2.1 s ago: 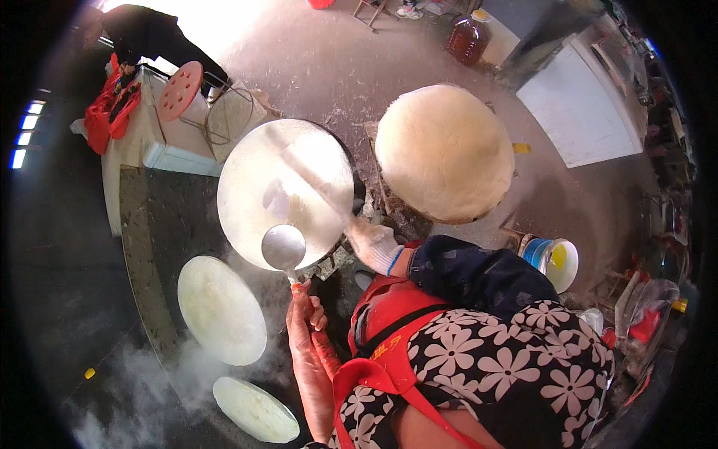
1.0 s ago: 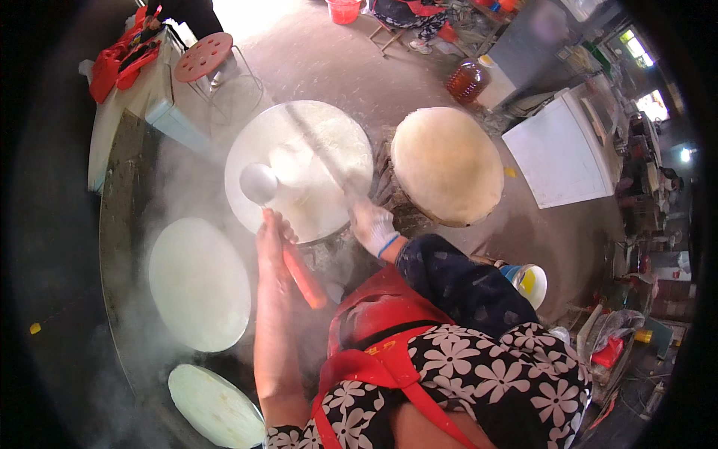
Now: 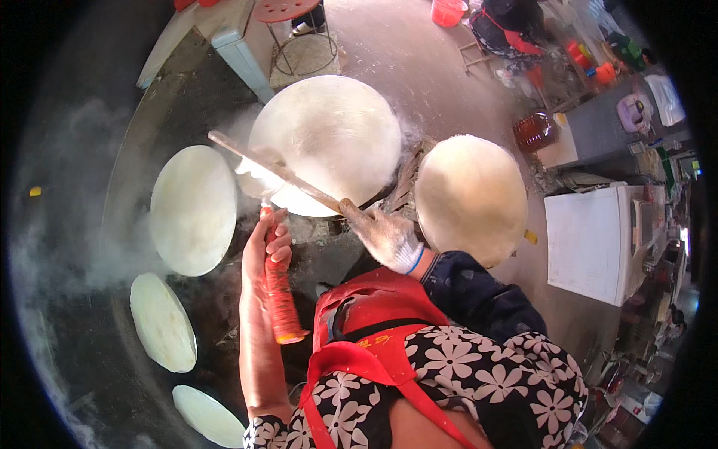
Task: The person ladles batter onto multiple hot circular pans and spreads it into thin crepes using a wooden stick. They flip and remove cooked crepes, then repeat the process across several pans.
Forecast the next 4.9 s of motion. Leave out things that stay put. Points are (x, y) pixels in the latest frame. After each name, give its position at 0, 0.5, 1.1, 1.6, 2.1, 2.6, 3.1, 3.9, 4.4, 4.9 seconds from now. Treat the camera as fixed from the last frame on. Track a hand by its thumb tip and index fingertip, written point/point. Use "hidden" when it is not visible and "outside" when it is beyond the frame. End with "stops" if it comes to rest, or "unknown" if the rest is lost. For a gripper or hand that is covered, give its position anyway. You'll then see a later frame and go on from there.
metal ladle with red handle: (267, 213) (255, 263) (206, 371) (239, 422) (255, 431) (270, 440) outside outside outside outside
wooden spreader stick with blue grip: (283, 175) (347, 152) (292, 198) (180, 335) (128, 337) (171, 367) (198, 436) (207, 433) (205, 414) (196, 425)
thin round crepe: (163, 322) (163, 322) (163, 322) (163, 322) (149, 336) (165, 328) (194, 391) (220, 395) (224, 378) (218, 394)
left hand: (267, 215)/(284, 211) (247, 272)/(275, 256) (206, 382)/(213, 363) (242, 431)/(237, 413) (263, 440)/(251, 422) (277, 448)/(266, 432) outside outside outside outside
right hand: (360, 232)/(347, 201) (386, 207)/(377, 180) (323, 232)/(317, 203) (213, 304)/(195, 300) (155, 296)/(133, 300) (174, 319)/(157, 326) (198, 407)/(192, 404) (199, 405)/(191, 406) (190, 387)/(184, 388) (179, 392)/(177, 403)

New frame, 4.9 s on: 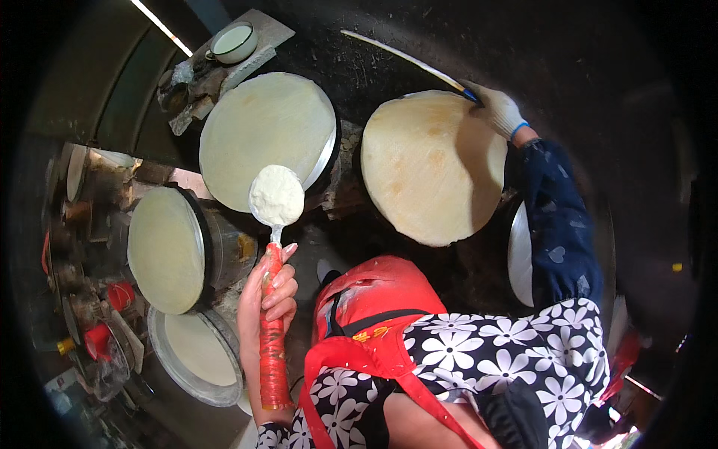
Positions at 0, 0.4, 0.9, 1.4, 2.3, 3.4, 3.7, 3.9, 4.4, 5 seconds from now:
metal ladle with red handle: (275, 248) (258, 198) (302, 152) (362, 87) (394, 128) (343, 46) (338, 56) (334, 49) (320, 46) (247, 77)
wooden spreader stick with blue grip: (411, 58) (450, 35) (526, 101) (558, 98) (491, 318) (402, 82) (397, 86) (382, 77) (375, 69) (377, 49)
thin round crepe: (433, 167) (418, 111) (479, 186) (535, 192) (509, 320) (568, 342) stops
thin round crepe: hidden (427, 110) (477, 196) (529, 200) hidden hidden hidden hidden hidden hidden
left hand: (263, 259)/(292, 246) (249, 203)/(272, 196) (290, 153)/(315, 160) (344, 130)/(373, 144) (378, 110)/(412, 142) (345, 50)/(344, 58) (342, 65)/(338, 64) (334, 60)/(329, 54) (313, 57)/(312, 46) (248, 89)/(243, 78)
right hand: (472, 109)/(461, 82) (494, 85)/(482, 49) (572, 182)/(575, 134) (619, 226)/(627, 194) (462, 376)/(483, 363) (378, 144)/(404, 128) (372, 149)/(397, 133) (355, 141)/(378, 124) (355, 129)/(376, 111) (369, 106)/(379, 91)

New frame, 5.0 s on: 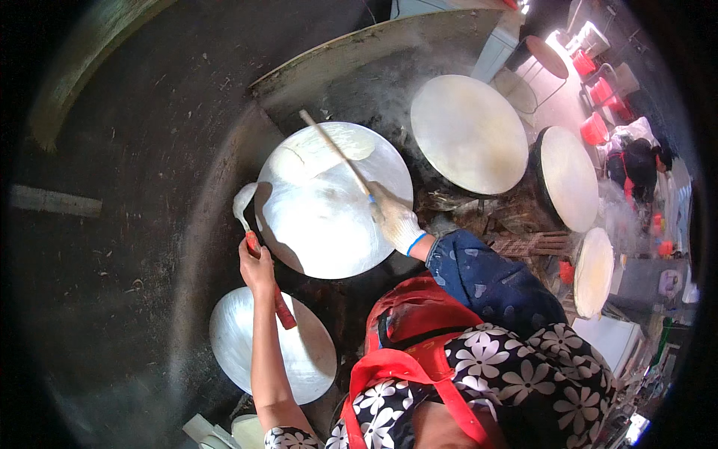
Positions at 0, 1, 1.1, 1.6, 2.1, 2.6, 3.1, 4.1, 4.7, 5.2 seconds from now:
metal ladle with red handle: (250, 237) (275, 269) (279, 275) (319, 314) (356, 309) (283, 324) (320, 348) (323, 326) (321, 308) (327, 311)
wooden spreader stick with blue grip: (339, 154) (305, 166) (307, 194) (296, 193) (360, 227) (302, 246) (344, 223) (356, 159) (347, 162) (351, 163)
left hand: (261, 248)/(246, 239) (284, 284)/(264, 270) (288, 290)/(269, 276) (332, 326)/(312, 315) (367, 323)/(347, 309) (305, 324)/(284, 317) (332, 349)/(330, 337) (334, 327)/(333, 317) (329, 312)/(333, 303) (335, 320)/(336, 307)
right hand: (370, 210)/(367, 189) (369, 196)/(353, 182) (362, 199)/(342, 187) (366, 190)/(346, 183) (427, 203)/(405, 191) (359, 283)/(349, 257) (394, 266)/(389, 239) (412, 189)/(402, 169) (381, 226)/(380, 200) (377, 219)/(376, 195)

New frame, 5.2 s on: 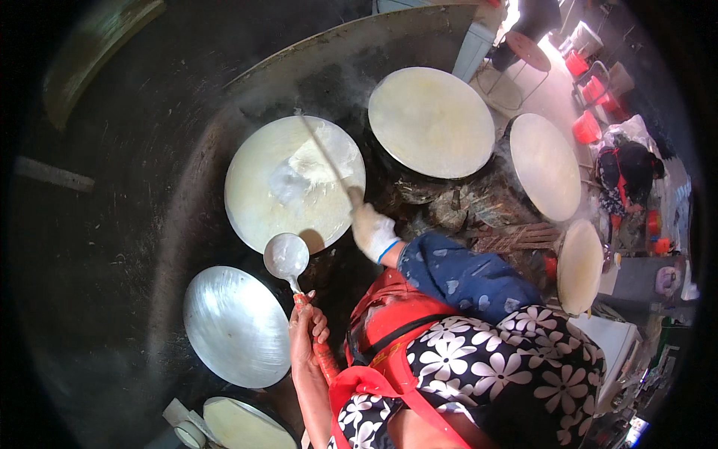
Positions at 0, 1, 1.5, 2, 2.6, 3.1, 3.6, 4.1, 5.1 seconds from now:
metal ladle with red handle: (300, 297) (293, 260) (280, 249) (294, 278) (305, 340) (349, 419) (383, 448) outside outside
wooden spreader stick with blue grip: (329, 161) (303, 201) (311, 212) (308, 230) (303, 230) (292, 162) (193, 378) (186, 362) outside
thin round crepe: (247, 425) (247, 425) (247, 425) (247, 425) (247, 425) (247, 425) (247, 425) (250, 416) outside
left hand: (307, 306)/(309, 295) (302, 261)/(304, 260) (286, 246)/(290, 252) (307, 275)/(307, 271) (307, 351)/(315, 327) (359, 425)/(354, 407) outside/(378, 438) outside/(401, 448) outside
right hand: (354, 214)/(353, 192) (352, 242)/(348, 219) (372, 235)/(354, 214) (364, 251)/(344, 230) (372, 229)/(350, 213) (333, 200)/(322, 173) (237, 372)/(222, 353) (225, 363)/(209, 348) outside

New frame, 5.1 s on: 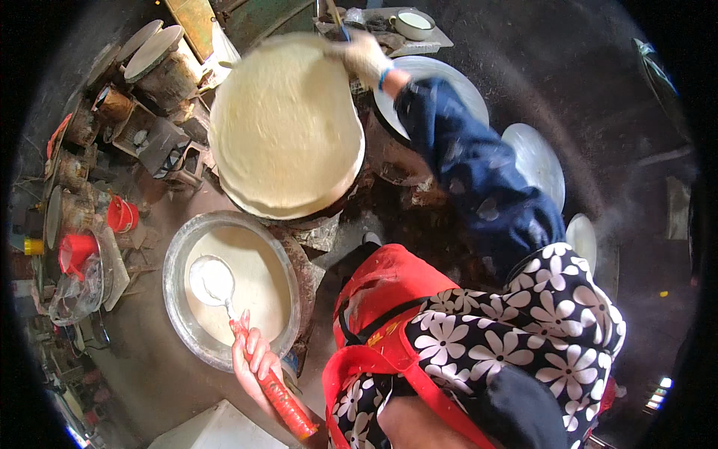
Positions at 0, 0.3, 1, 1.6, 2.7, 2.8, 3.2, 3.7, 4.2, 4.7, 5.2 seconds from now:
metal ladle with red handle: (234, 324) (241, 324) (237, 286) (287, 219) (409, 197) (403, 193) (394, 207) (166, 288) (221, 376) (223, 355) (208, 345)
wooden spreader stick with blue grip: (334, 16) (322, 71) (284, 64) (505, 125) (474, 335) (451, 330) (450, 312) (346, 198) (198, 338) (179, 339) (211, 346)
thin round crepe: (285, 121) (287, 160) (281, 157) (460, 225) (483, 396) (474, 388) stops
thin round crepe: (289, 205) (286, 192) (279, 162) (450, 215) (473, 387) (464, 380) hidden hidden hidden hidden hidden
left hand: (235, 338)/(245, 311) (239, 337)/(248, 312) (231, 301)/(252, 274) (268, 225)/(303, 224) (395, 184)/(418, 209) (390, 179)/(412, 208) (375, 197)/(404, 218) (156, 307)/(178, 276) (209, 371)/(220, 372) (219, 354)/(228, 355) (202, 345)/(207, 343)
right hand: (327, 49)/(332, 38) (337, 114)/(344, 94) (317, 120)/(318, 91) (470, 200)/(482, 179) (450, 379)/(473, 377) (437, 374)/(456, 370) (427, 364)/(451, 360) (384, 283)/(394, 246) (234, 341)/(232, 327) (195, 333)/(205, 325) (234, 354)/(242, 347)

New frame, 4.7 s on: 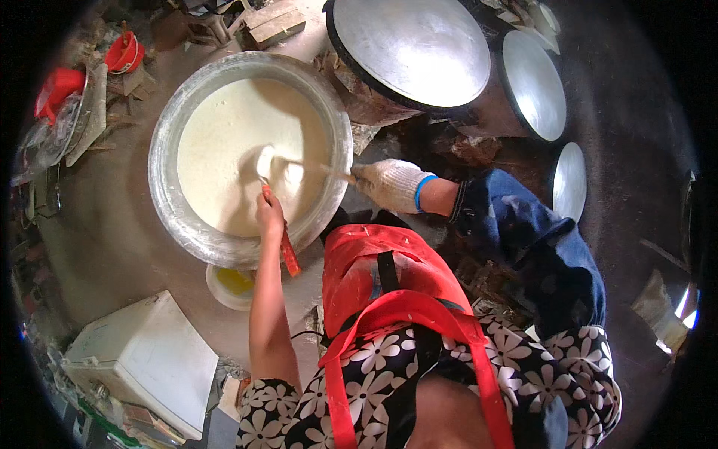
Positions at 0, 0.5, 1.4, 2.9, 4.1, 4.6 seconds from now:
metal ladle with red handle: (267, 192) (292, 182) hidden (585, 115) (572, 193) (547, 185)
wooden spreader stick with blue grip: (314, 167) (325, 195) (113, 132) (571, 150) (515, 248) (528, 228)
left hand: (268, 190)/(269, 195) (286, 176)/(293, 179) unknown
right hand: (359, 187)/(359, 185) (358, 223)/(348, 218) (430, 220)/(367, 120) (546, 219)/(567, 205) (486, 286)/(499, 282) (499, 236)/(505, 242)

